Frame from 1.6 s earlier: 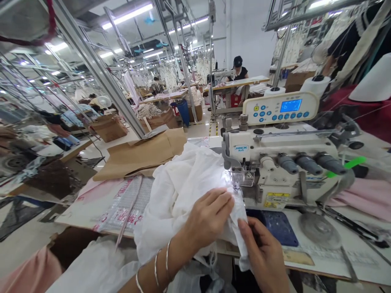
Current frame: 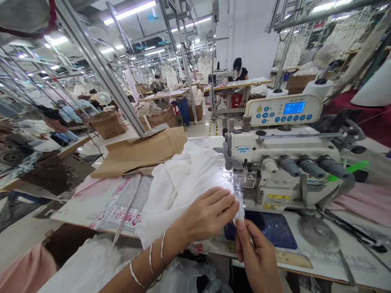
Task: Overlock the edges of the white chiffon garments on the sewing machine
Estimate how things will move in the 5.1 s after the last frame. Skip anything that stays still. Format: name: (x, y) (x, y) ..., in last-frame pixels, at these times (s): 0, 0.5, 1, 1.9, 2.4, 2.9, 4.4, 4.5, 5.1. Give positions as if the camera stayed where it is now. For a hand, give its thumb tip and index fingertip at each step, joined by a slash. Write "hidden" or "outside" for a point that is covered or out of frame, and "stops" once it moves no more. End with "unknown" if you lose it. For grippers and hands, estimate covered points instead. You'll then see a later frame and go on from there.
white chiffon garment: (182, 187) (186, 191) (183, 186) (179, 195) (144, 214) (166, 242) (193, 234) (195, 236) (181, 220)
left hand: (231, 210)/(237, 204) (241, 220)/(240, 206) (210, 177)/(230, 181) (161, 169)/(164, 161) (109, 177)/(117, 189) (159, 242)/(158, 258) (221, 194)/(224, 183) (221, 193)/(223, 186) (232, 223)/(239, 210)
right hand: (237, 223)/(236, 236) (230, 236)/(222, 240) (212, 254)/(205, 261) (188, 226)/(196, 210) (138, 151)/(139, 159) (177, 244)/(181, 238) (244, 252)/(241, 240) (243, 244)/(240, 233) (241, 227)/(236, 206)

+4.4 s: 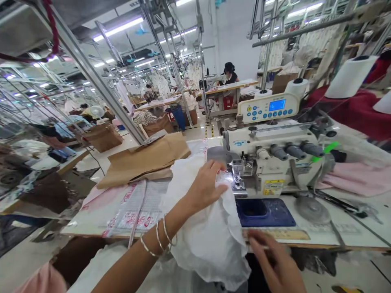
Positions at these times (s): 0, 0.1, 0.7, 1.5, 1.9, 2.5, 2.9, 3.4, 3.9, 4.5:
white chiffon garment: (205, 221) (206, 223) (193, 211) (195, 210) (196, 208) (196, 206) (198, 204) (198, 207) (197, 207) (197, 202)
left hand: (225, 185)/(226, 175) (225, 184)/(226, 177) (237, 206)/(242, 195) (236, 202)/(238, 185) (234, 195)/(240, 189) (237, 200)/(242, 193) (235, 191)/(239, 186) (233, 200)/(239, 197) (239, 194)/(241, 190) (232, 188)/(239, 186)
right hand: (251, 233)/(247, 225) (249, 226)/(245, 219) (245, 210)/(239, 194) (244, 218)/(240, 218) (243, 217)/(240, 221) (243, 217)/(242, 220) (242, 217)/(241, 219) (242, 225)/(241, 230) (241, 221)/(240, 225) (242, 213)/(240, 219)

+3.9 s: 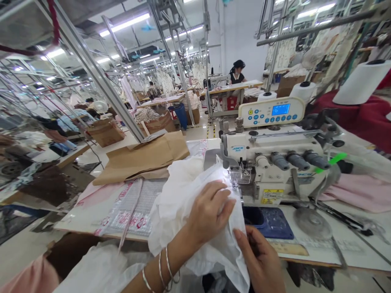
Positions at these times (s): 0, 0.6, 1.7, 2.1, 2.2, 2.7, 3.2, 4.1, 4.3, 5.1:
white chiffon garment: (189, 215) (190, 209) (197, 212) (194, 221) (187, 217) (185, 212) (186, 209) (185, 205) (183, 205) (189, 210)
left hand: (235, 205)/(236, 200) (227, 197)/(235, 195) unknown
right hand: (236, 233)/(234, 236) (236, 224)/(235, 230) (212, 252)/(197, 249) unknown

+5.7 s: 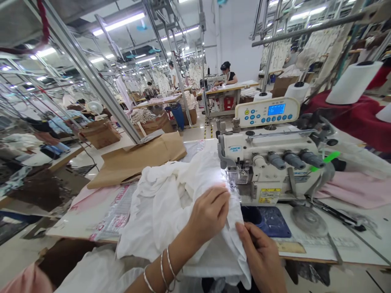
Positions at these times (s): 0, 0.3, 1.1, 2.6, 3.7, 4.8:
white chiffon garment: (182, 210) (182, 209) (183, 209) (193, 214) (186, 206) (187, 203)
left hand: (227, 199)/(236, 196) (234, 208)/(239, 205) (227, 199)/(233, 199) (180, 166)/(185, 164) (232, 213)/(239, 209) (221, 198)/(231, 199)

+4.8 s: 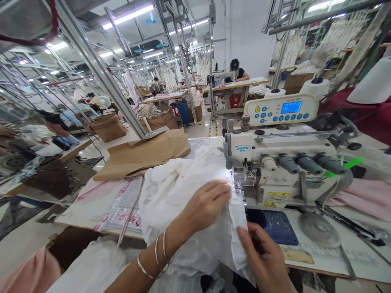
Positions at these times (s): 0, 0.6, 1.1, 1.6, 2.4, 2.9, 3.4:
white chiffon garment: (188, 203) (190, 203) (190, 202) (187, 199) (189, 196) (186, 193) (185, 185)
left hand: (225, 201)/(236, 202) (226, 205)/(238, 201) (219, 194)/(235, 197) (231, 213)/(240, 205) (213, 184)/(219, 170) (229, 197)/(236, 195) (226, 193)/(234, 190)
right hand: (238, 232)/(236, 232) (239, 234)/(237, 236) (239, 232)/(236, 233) (241, 240)/(238, 246) (240, 226)/(237, 231) (239, 224)/(237, 226) (241, 221)/(238, 228)

